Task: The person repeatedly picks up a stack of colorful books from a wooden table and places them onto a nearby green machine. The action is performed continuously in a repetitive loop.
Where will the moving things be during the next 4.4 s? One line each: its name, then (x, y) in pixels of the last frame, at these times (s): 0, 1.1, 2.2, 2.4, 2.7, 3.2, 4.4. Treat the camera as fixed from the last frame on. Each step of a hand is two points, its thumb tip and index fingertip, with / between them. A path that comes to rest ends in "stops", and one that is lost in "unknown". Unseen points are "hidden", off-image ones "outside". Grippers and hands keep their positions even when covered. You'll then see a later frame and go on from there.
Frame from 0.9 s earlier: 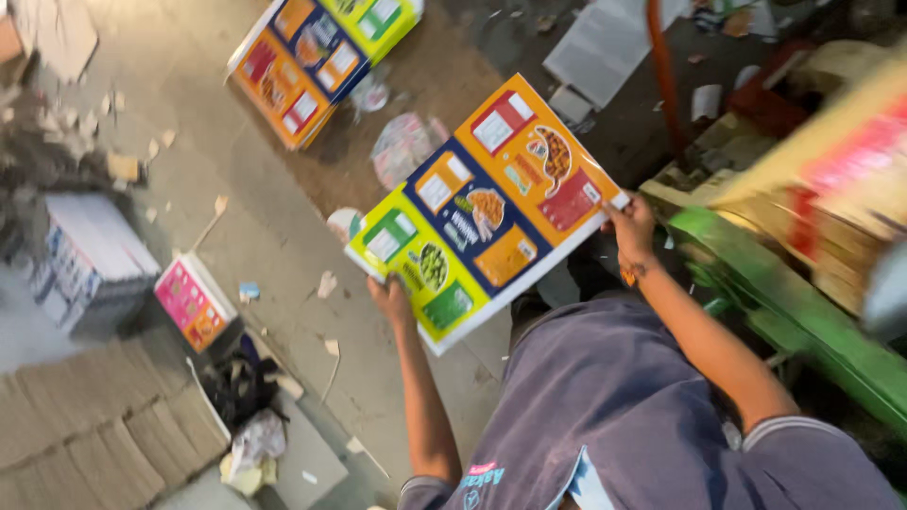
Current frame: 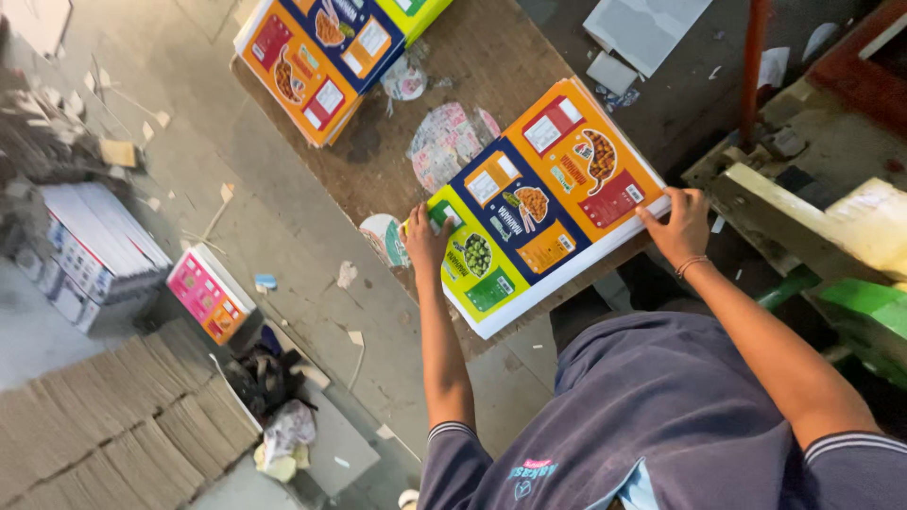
green, navy and orange printed sheet: hidden (734, 159) (524, 205) (529, 212) (529, 212) (529, 212) hidden
green, navy and orange printed sheet: hidden outside hidden hidden hidden outside (515, 195)
left hand: (453, 212)/(420, 194) (556, 197)/(536, 184) (513, 296)/(523, 283) outside outside (698, 177)/(702, 166) (443, 256)/(416, 257)
right hand: (632, 204)/(663, 179) (694, 250)/(676, 241) (612, 192)/(620, 201) (619, 210)/(629, 214) (714, 285)/(717, 265) outside (630, 172)/(643, 158)

